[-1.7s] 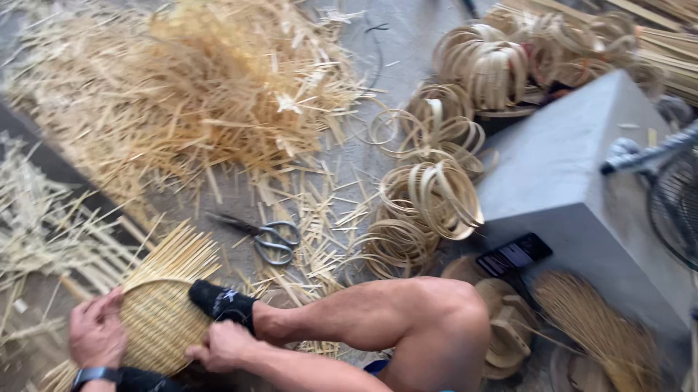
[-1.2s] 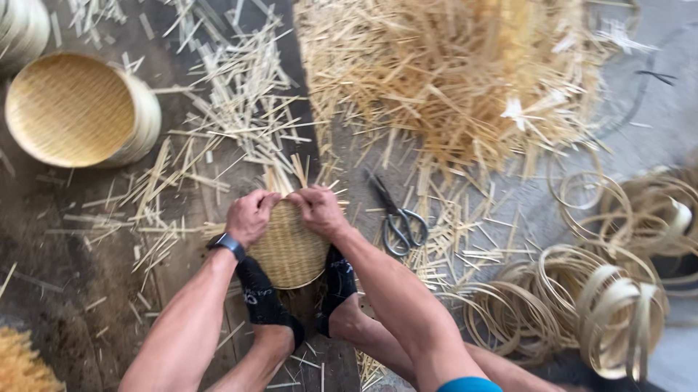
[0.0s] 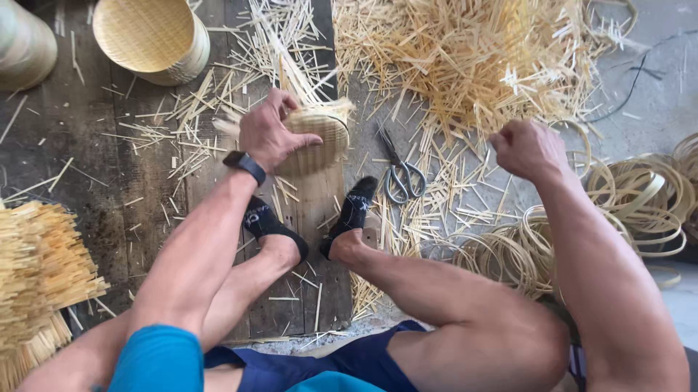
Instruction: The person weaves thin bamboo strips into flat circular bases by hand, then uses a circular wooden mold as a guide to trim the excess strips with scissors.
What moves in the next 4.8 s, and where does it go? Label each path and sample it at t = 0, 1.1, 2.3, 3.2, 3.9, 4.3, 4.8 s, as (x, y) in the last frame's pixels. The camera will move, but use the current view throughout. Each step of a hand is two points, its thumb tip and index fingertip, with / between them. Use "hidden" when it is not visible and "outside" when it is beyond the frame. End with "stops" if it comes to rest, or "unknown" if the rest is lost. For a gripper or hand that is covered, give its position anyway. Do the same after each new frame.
round woven bamboo tray: (309, 139) (304, 179) (308, 188) (314, 184) (313, 183) (318, 186) (329, 182)
metal scissors: (398, 170) (394, 173) (367, 171) (372, 171) (374, 168) (381, 174) (386, 175)
circular wooden mold: hidden (310, 175) (312, 188) (317, 184) (315, 183) (320, 186) (330, 182)
left hand: (316, 137)/(289, 110) (327, 200)/(324, 163) (334, 203)/(333, 173) (343, 191)/(303, 161) (339, 207)/(328, 167) (329, 216)/(341, 181) (339, 211)/(330, 159)
right hand: (492, 136)/(501, 145) (400, 201)/(409, 188) (373, 189)/(387, 169) (374, 181)/(389, 167) (379, 180)/(387, 168) (386, 176)/(389, 166) (391, 187)/(397, 170)

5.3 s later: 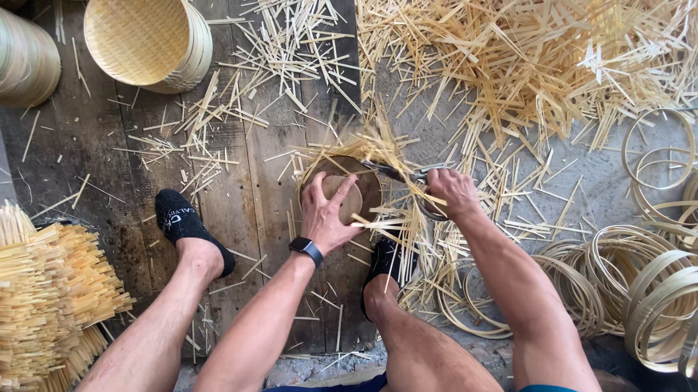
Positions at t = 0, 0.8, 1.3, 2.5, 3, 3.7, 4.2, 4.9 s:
metal scissors: (414, 179) (401, 183) (399, 180) (446, 220) (462, 162) (452, 170) stops
circular wooden mold: (341, 194) (342, 202) (340, 200) (331, 192) (339, 205) (335, 207) (334, 208) (329, 195)
left hand: (360, 229)/(351, 176) (358, 233)/(363, 184) (348, 234)/(369, 202) (340, 180)/(318, 153) (347, 170)/(342, 156) (329, 159)/(326, 154) (313, 187)/(301, 179) (314, 220)/(319, 219)
right hand: (430, 183)/(436, 181) (420, 188)/(424, 165) (422, 190)/(429, 169) (442, 237)/(452, 233) (448, 190)/(471, 178) (366, 203)/(366, 201) (371, 206)/(370, 209) (358, 217)/(359, 229)

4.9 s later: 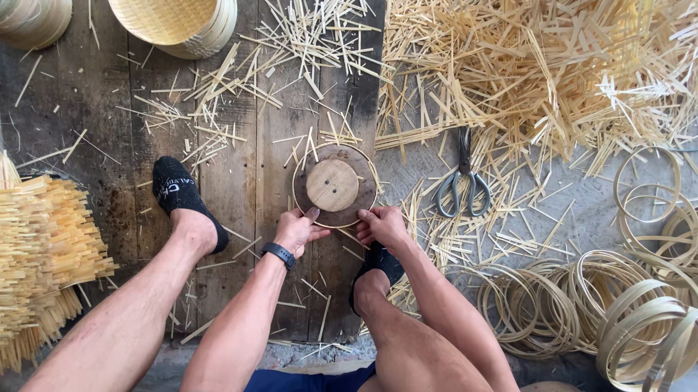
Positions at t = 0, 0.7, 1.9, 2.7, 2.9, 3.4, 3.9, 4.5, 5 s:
round woven bamboo tray: (335, 186) (346, 167) (327, 189) (334, 183) (325, 190) (321, 168) outside outside outside
circular wooden mold: (334, 185) (353, 182) hidden hidden hidden (319, 174) stops
left hand: (315, 207)/(320, 208) (335, 182)/(331, 158) (285, 162)/(295, 168) (290, 191)/(271, 172) (368, 219)/(358, 187) (323, 222)/(331, 201) (199, 40)/(203, 21) (189, 23)/(194, 4) (185, 20)/(190, 8)
right hand: (360, 211)/(359, 223) (332, 192)/(367, 160) (371, 190)/(385, 177) (382, 189)/(387, 191) (375, 197)/(378, 200) (408, 211)/(412, 204) (388, 231)/(389, 223) stops

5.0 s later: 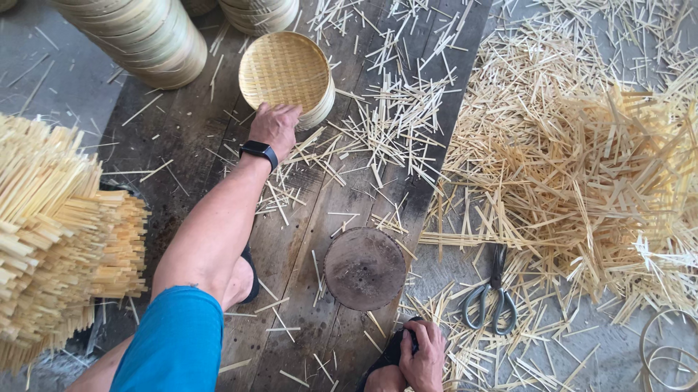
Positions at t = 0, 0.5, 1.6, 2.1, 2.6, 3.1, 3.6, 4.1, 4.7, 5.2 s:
square woven bamboo mat: (27, 185) outside outside outside outside outside (337, 269) (357, 270) stops
left hand: (290, 119)/(297, 111) (16, 254)/(8, 207) outside (18, 288)/(33, 260) (28, 246)/(31, 238) outside (335, 331)/(338, 314) (342, 289)/(328, 254) (344, 289)/(330, 252) (347, 314)/(365, 280)
right hand: (406, 334)/(407, 325) (413, 329)/(413, 322) (410, 317)/(413, 310) (408, 312)/(410, 306) (407, 309)/(406, 304) (411, 309)/(410, 301) (450, 328)/(422, 316) (421, 309)/(429, 303) (381, 310)/(402, 288) (381, 313)/(401, 291)

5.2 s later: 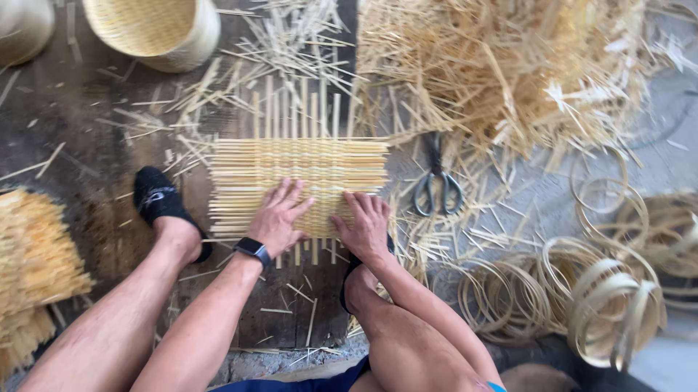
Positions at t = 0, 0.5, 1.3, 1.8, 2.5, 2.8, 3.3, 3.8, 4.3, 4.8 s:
square woven bamboo mat: (299, 183) (299, 169) (307, 159) (320, 163) (313, 165) stops
thin bamboo hoop: hidden (638, 317) (674, 336) outside (434, 291) (396, 300) (384, 264) (354, 182) (350, 211) (338, 172)
left hand: (304, 232)/(311, 196) (315, 230)/(320, 192) (322, 217)/(329, 179) (360, 200)/(357, 160) (397, 200)/(397, 208) (369, 151)/(370, 220) (336, 138)/(348, 195) (298, 107)/(294, 138) (315, 135)/(308, 157) (258, 119)/(287, 134)
right hand: (332, 219)/(345, 192) (614, 275)/(649, 280) (683, 343)/(666, 338) outside (438, 233)/(452, 220) (367, 237)/(370, 224) (350, 201)/(355, 178) (454, 130)/(439, 161) (418, 146)/(421, 181) (419, 128)/(400, 149)

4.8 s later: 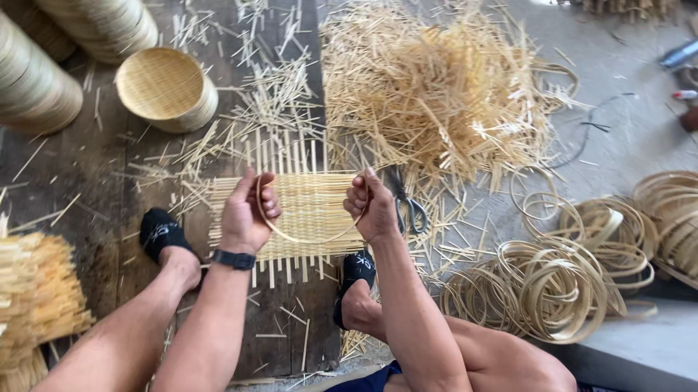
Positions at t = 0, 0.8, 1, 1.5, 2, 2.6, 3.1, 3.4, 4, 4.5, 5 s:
square woven bamboo mat: (294, 209) (294, 209) (294, 209) (294, 209) (294, 209) (294, 209) (285, 202) (291, 204) (288, 202) (289, 225) (282, 209)
thin bamboo hoop: (312, 207) (294, 210) (290, 221) (291, 222) (291, 222) (289, 222) (295, 218) (298, 218) (292, 216) (289, 230) (282, 212)
left hand: (247, 169)/(270, 180) (255, 206)/(251, 203) (254, 225)/(249, 221) (258, 226)/(250, 222) (255, 224)/(249, 222) (253, 225)/(248, 221) (282, 192)/(281, 180) (289, 190)/(287, 187) (285, 184)/(284, 181) (284, 186)/(283, 195) (289, 197)/(281, 179)
right hand: (371, 169)/(359, 186) (334, 201)/(336, 197) (327, 213)/(328, 208) (328, 214)/(331, 210) (327, 216)/(330, 212) (324, 215)/(328, 212) (270, 261)/(270, 218) (273, 261)/(270, 226) (275, 245)/(271, 223) (297, 191)/(302, 203) (411, 169)/(414, 172)

